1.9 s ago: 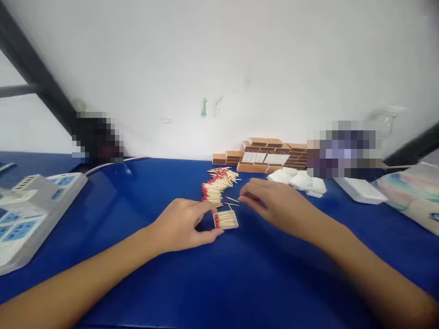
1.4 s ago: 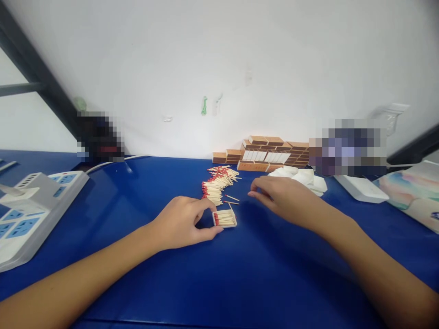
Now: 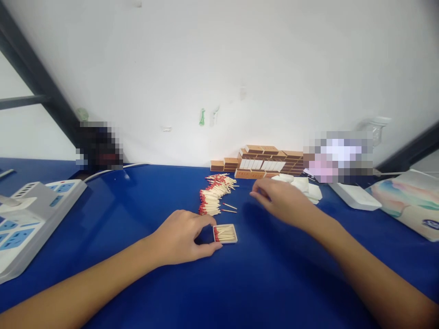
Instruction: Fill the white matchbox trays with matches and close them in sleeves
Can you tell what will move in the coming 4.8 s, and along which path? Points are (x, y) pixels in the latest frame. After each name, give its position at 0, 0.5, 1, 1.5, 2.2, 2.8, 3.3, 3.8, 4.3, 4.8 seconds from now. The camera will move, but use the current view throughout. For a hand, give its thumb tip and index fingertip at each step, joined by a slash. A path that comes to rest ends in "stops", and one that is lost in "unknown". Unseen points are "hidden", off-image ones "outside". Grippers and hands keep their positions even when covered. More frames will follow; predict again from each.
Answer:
white matchbox tray filled with matches: (225, 234) (225, 231) (225, 229) (225, 229) (226, 230) (225, 229) (223, 223) (232, 227) (216, 204) (218, 208)
orange matchbox sleeve: (293, 154) (293, 154) (293, 154) (293, 154) (298, 154) (315, 144) (270, 159) (255, 172) (244, 196) (239, 199)
orange matchbox sleeve: hidden hidden hidden hidden hidden (305, 145) (267, 174) (257, 203) stops
left hand: (219, 243)/(216, 229) (219, 242)/(215, 230) (218, 240)/(214, 228) (218, 241)/(215, 228) (218, 241)/(215, 228) (218, 240)/(215, 227) (216, 234)/(216, 219) (226, 240)/(223, 225) (214, 213)/(210, 203) (216, 218)/(212, 207)
right hand: (256, 192)/(258, 197) (293, 155)/(300, 156) (308, 156)/(310, 159) (304, 158)/(309, 159) (306, 159)/(309, 160) (328, 148)/(329, 149) (281, 166)/(278, 163) (268, 179)/(265, 181) (251, 200)/(257, 197) (245, 200)/(242, 198)

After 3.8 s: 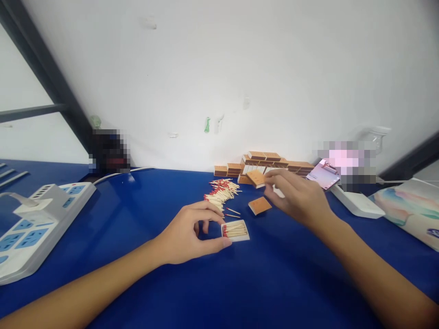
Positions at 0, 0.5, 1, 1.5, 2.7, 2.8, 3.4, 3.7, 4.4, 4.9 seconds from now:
white matchbox tray filled with matches: (235, 231) (220, 209) (222, 212) (222, 215) (222, 208) (220, 210) (215, 218) hidden hidden hidden
orange matchbox sleeve: (257, 178) (247, 201) (242, 204) (236, 206) (232, 207) (230, 209) (226, 215) (214, 184) (220, 164) (222, 165)
left hand: (230, 243)/(226, 229) (218, 218)/(214, 207) (220, 222)/(216, 212) (220, 223)/(217, 212) (220, 216)/(218, 202) (222, 221)/(219, 206) (222, 231)/(220, 214) (210, 193)/(208, 183) (219, 168)/(217, 167) (221, 169)/(215, 169)
right hand: (270, 185)/(267, 187) (254, 205)/(259, 203) (248, 205)/(245, 203) (245, 205)/(239, 202) (240, 219)/(235, 201) (237, 223)/(231, 203) (233, 226)/(228, 203) (251, 202)/(247, 198) (248, 203)/(248, 206) (250, 200)/(252, 205)

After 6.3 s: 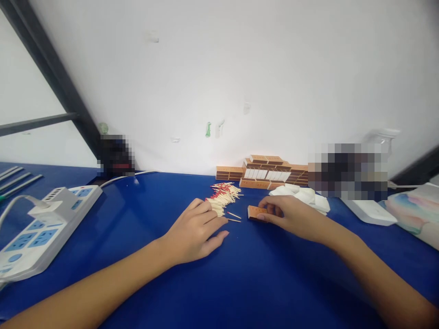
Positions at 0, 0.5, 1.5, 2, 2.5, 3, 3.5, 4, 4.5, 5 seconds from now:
orange matchbox sleeve: (257, 213) (256, 216) (229, 240) (181, 200) (177, 207) stops
white matchbox tray: hidden hidden (277, 197) (251, 210) (231, 252) (229, 242) (226, 248) (226, 250) (229, 247) (230, 232)
pair of red-tipped matches: (235, 218) (235, 218) (235, 218) (235, 218) (235, 218) (232, 226) (227, 250) stops
bunch of red-tipped matches: hidden hidden hidden hidden hidden hidden hidden (218, 219) (222, 218) (234, 211)
left hand: (227, 232)/(229, 224) (226, 230)/(227, 223) (232, 255)/(222, 235) (185, 202)/(170, 201) (224, 270)/(217, 237) (223, 254)/(217, 240) (220, 259)/(210, 246) (219, 262)/(207, 250) (223, 259)/(216, 245) (224, 240)/(223, 225)
right hand: (255, 213)/(261, 214) (258, 220)/(259, 214) (267, 197)/(274, 195) (255, 215)/(261, 223) (235, 219)/(238, 218) (237, 222)/(241, 229) (225, 225)/(225, 225) (221, 222)/(226, 222) (223, 221)/(228, 221) (237, 211)/(240, 213)

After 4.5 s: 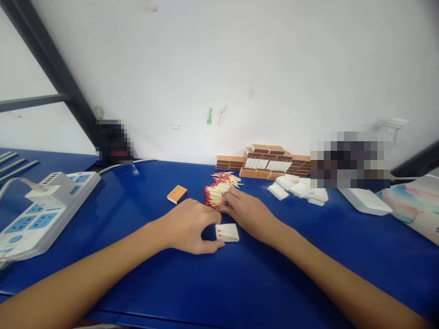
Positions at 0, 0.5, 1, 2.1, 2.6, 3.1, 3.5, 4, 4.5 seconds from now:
white matchbox tray: (227, 232) (229, 218) stops
bunch of red-tipped matches: (221, 206) (233, 199) (235, 209) (230, 219) stops
left hand: (221, 243)/(215, 230) (223, 226)/(222, 212) (228, 228)/(226, 214) (227, 229)/(223, 216) stops
right hand: (222, 208)/(227, 209) (236, 199)/(240, 200) (240, 207)/(242, 212) (236, 218)/(237, 224) (236, 217)/(237, 219) (236, 217)/(237, 221) (238, 216)/(239, 219) (238, 214)/(242, 220) (236, 216)/(238, 221)

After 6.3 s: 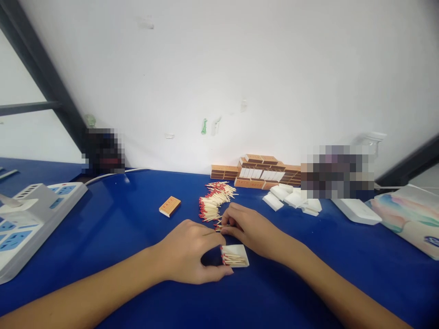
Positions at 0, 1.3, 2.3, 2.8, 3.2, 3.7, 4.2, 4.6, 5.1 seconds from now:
white matchbox tray: (235, 256) (234, 254) (227, 236) stops
bunch of red-tipped matches: (234, 260) (233, 257) (226, 239) hidden hidden hidden hidden hidden hidden
small bunch of red-tipped matches: (221, 227) (223, 229) (229, 228) (228, 232) stops
left hand: (230, 271)/(223, 253) (228, 269)/(223, 252) (222, 247)/(215, 235) stops
right hand: (224, 228)/(227, 230) (229, 226)/(230, 229) (237, 223)/(238, 231) (236, 229)/(235, 232) (238, 233)/(237, 236) (242, 227)/(237, 234) (243, 224)/(238, 232) (238, 230)/(235, 239) (236, 232)/(237, 239)

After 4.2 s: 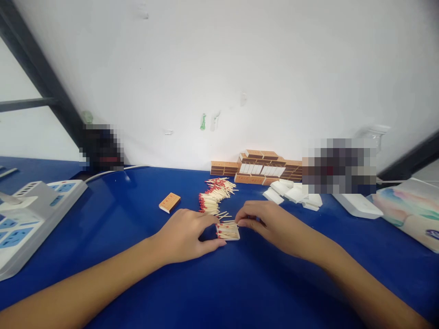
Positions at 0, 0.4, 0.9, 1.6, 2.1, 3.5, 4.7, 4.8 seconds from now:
right hand: (242, 219)/(237, 227) (237, 225)/(235, 234) (236, 227)/(237, 234) (235, 229)/(238, 235) (230, 224)/(231, 229) (230, 233)/(235, 240) (231, 234)/(234, 235) (233, 235)/(235, 238)

